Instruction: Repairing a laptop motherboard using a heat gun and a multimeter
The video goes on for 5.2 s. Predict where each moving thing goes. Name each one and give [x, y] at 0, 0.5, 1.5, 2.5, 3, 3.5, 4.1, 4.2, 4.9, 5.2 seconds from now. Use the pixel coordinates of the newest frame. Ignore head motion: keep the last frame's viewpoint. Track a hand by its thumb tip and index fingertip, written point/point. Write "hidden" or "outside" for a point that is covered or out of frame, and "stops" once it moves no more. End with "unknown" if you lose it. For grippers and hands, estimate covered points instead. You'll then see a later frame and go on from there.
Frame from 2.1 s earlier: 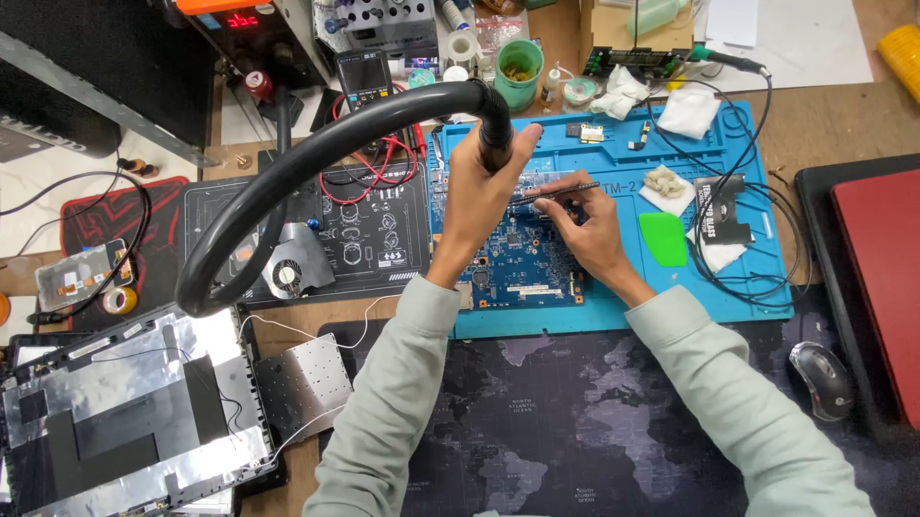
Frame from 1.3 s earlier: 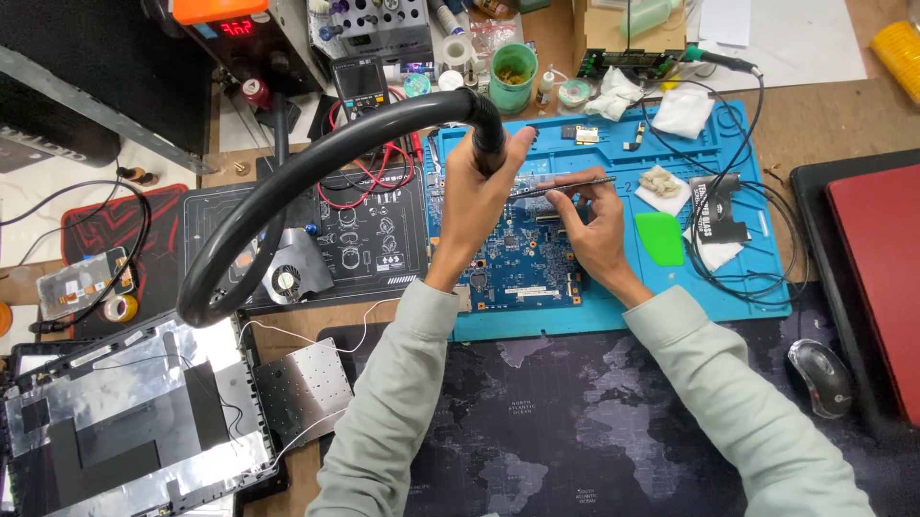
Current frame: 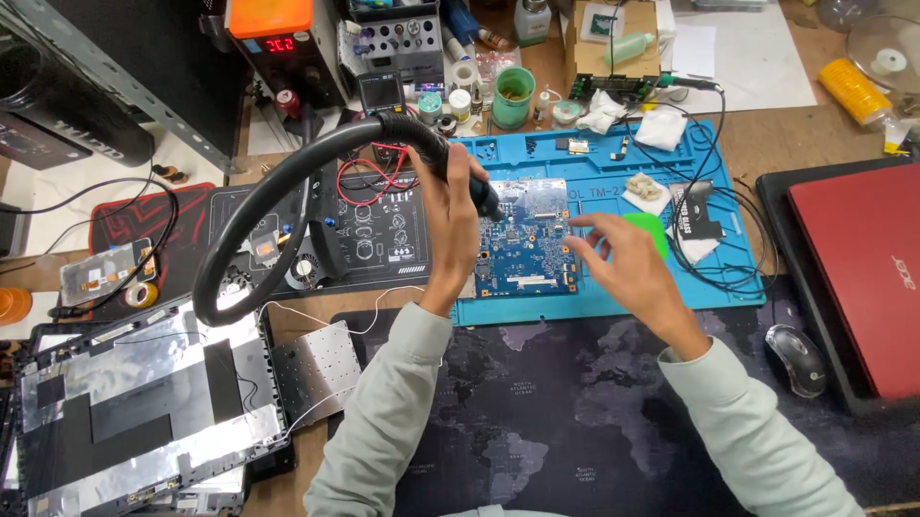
black hot air gun with hose: [457, 172] [478, 168] [426, 148] [292, 113] [230, 103] [220, 91] [227, 60] [227, 58] [232, 66] [220, 51]
metal tweezers: [587, 212] [582, 241] stops
left hand: [455, 148]/[452, 130] [492, 173]/[481, 139] [376, 192]/[350, 172] [237, 159]/[194, 170] [185, 148]/[166, 172] [206, 141]/[216, 158] [222, 85]/[233, 108] [220, 85]/[232, 109] [247, 121]/[217, 110] [262, 134]/[208, 105]
right hand: [571, 238]/[568, 217] [514, 183]/[472, 187] [404, 145]/[390, 157] [274, 348]/[271, 346] [356, 335]/[351, 329] [369, 333]/[370, 326] [358, 308]/[357, 304] [351, 306]/[354, 296] [352, 304]/[342, 294] [347, 307]/[341, 291]

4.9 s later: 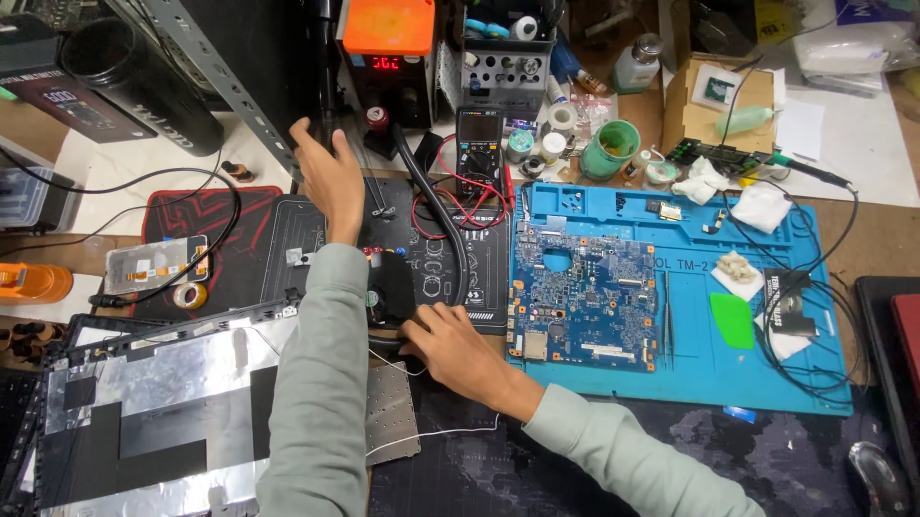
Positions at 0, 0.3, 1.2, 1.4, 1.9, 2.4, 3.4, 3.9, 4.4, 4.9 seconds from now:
black hot air gun with hose: [325, 72] [326, 61] [326, 59] [331, 43] stops
white square cotton pad: [739, 280] [739, 280] [739, 280] [739, 280] [739, 280] [739, 280] [721, 274] [689, 283] [655, 295] [657, 295]
stained crumpled cotton wad: [736, 267] [736, 267] [736, 267] [736, 267] [736, 267] [736, 267] [728, 265] [698, 274] [662, 285] [664, 284]
left hand: [334, 134]/[307, 118] [349, 151]/[304, 116] [411, 171]/[382, 128] [464, 185]/[455, 148] [557, 242]/[562, 225] [599, 270]/[607, 255] [606, 275]/[620, 265] [669, 307]/[678, 271] [652, 304]/[654, 282] [654, 302]/[654, 283]
right hand: [415, 345]/[406, 334] [410, 348]/[405, 329] [433, 361]/[428, 333] [481, 341]/[476, 314] [639, 298]/[631, 273] [773, 273]/[763, 256] [730, 276]/[725, 262] [696, 272]/[694, 258] [696, 284]/[687, 269] [684, 301]/[685, 279]

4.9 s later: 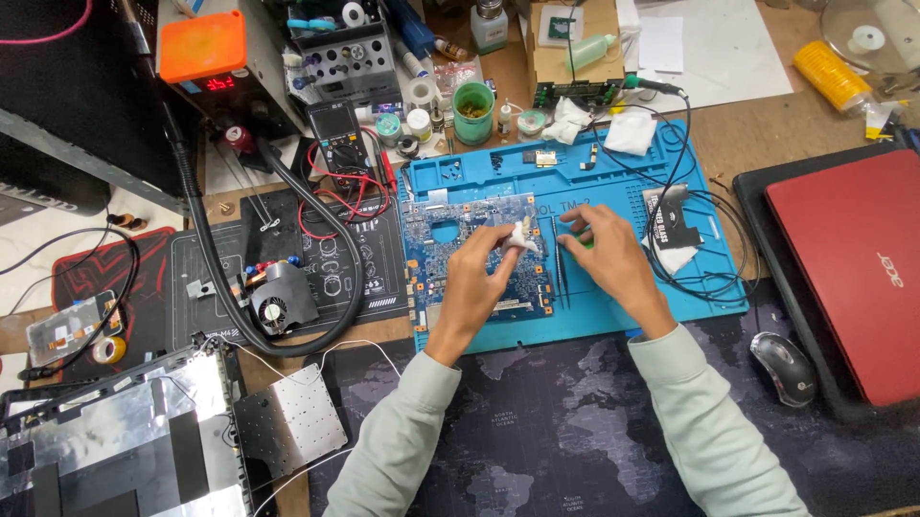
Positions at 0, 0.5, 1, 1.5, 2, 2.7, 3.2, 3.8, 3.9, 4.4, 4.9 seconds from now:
metal tweezers: [559, 263] [564, 234] [588, 189] [591, 213] stops
white square cotton pad: [520, 240] [520, 239] [493, 236] [484, 232] [500, 222] [459, 239] [458, 240] [461, 236] [461, 236] [461, 236] [460, 228]
stained crumpled cotton wad: [525, 228] [524, 227] [499, 226] [495, 230] [478, 228] [459, 226] [453, 226] [515, 168] [528, 161] [556, 155] [556, 155]
left hand: [520, 247]/[516, 229] [518, 248]/[516, 228] [495, 244]/[492, 226] [484, 246]/[482, 228] [400, 221]/[413, 204] [381, 218]/[392, 207] stops
right hand: [565, 239]/[563, 218] [567, 247]/[567, 221] [592, 199]/[594, 183] [490, 243]/[481, 217] [505, 220]/[499, 201] [473, 235]/[470, 233] [458, 235]/[454, 220] [518, 170]/[517, 161] [536, 162]/[534, 154] [504, 195]/[496, 179] [470, 209]/[472, 213]

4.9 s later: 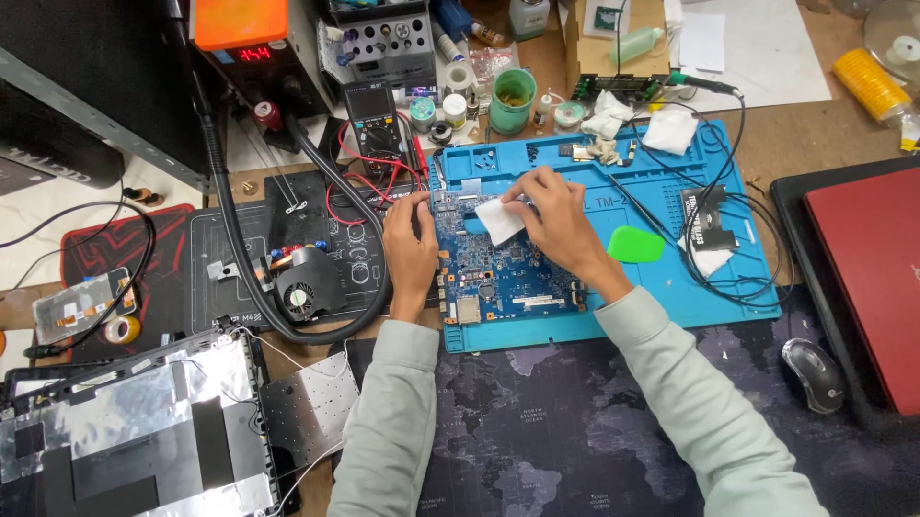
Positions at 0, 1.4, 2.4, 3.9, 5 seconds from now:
white square cotton pad: [499, 220] [621, 202] stops
stained crumpled cotton wad: [602, 151] [601, 150] [522, 210] [499, 224] [524, 197]
right hand: [509, 201]/[510, 205] [601, 155]/[598, 151] [531, 217]/[528, 214] [505, 225]/[509, 229] [533, 201]/[532, 200]

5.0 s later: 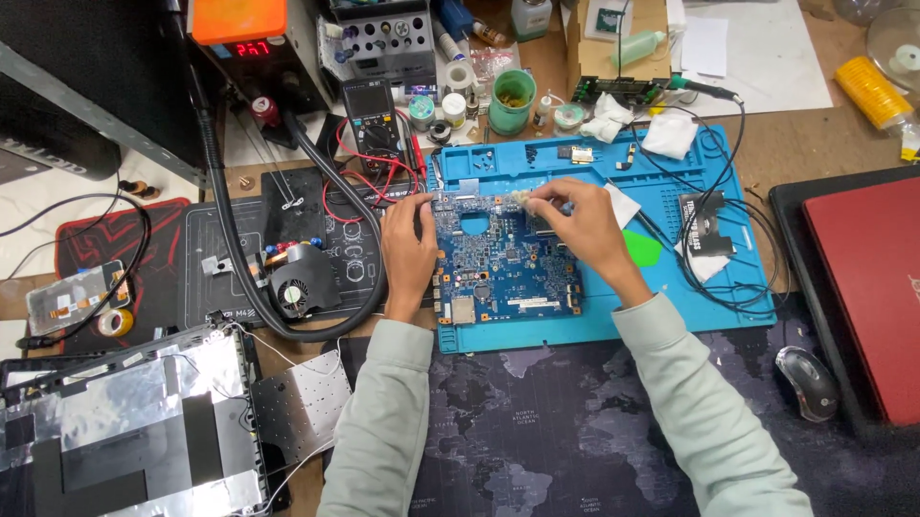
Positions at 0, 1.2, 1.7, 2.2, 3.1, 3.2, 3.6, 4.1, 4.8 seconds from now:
stained crumpled cotton wad: [522, 198] [500, 221] [499, 221] [500, 210] [495, 228] stops
right hand: [530, 203]/[529, 201] [512, 227]/[510, 226] [511, 226]/[508, 223] [508, 218]/[506, 218] [506, 229]/[504, 228] [504, 225]/[504, 223] [504, 225]/[505, 225] stops

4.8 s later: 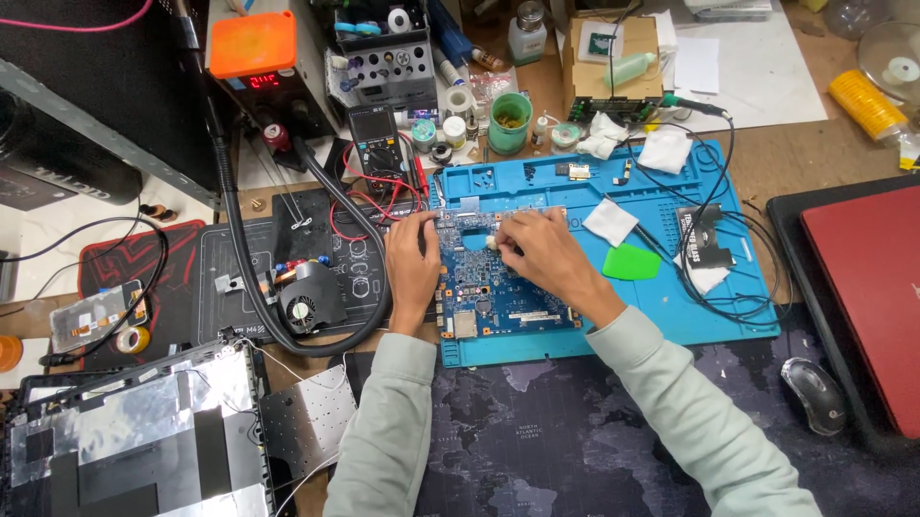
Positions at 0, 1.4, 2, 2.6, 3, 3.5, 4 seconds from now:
stained crumpled cotton wad: [493, 241] [491, 232] [493, 233] [495, 240] [507, 219] [490, 239] [491, 241]
right hand: [504, 245]/[504, 247] [503, 232]/[501, 237] [502, 235]/[504, 243] [503, 244]/[505, 249] [516, 220]/[513, 222] [501, 241]/[500, 246] [501, 242]/[503, 244]

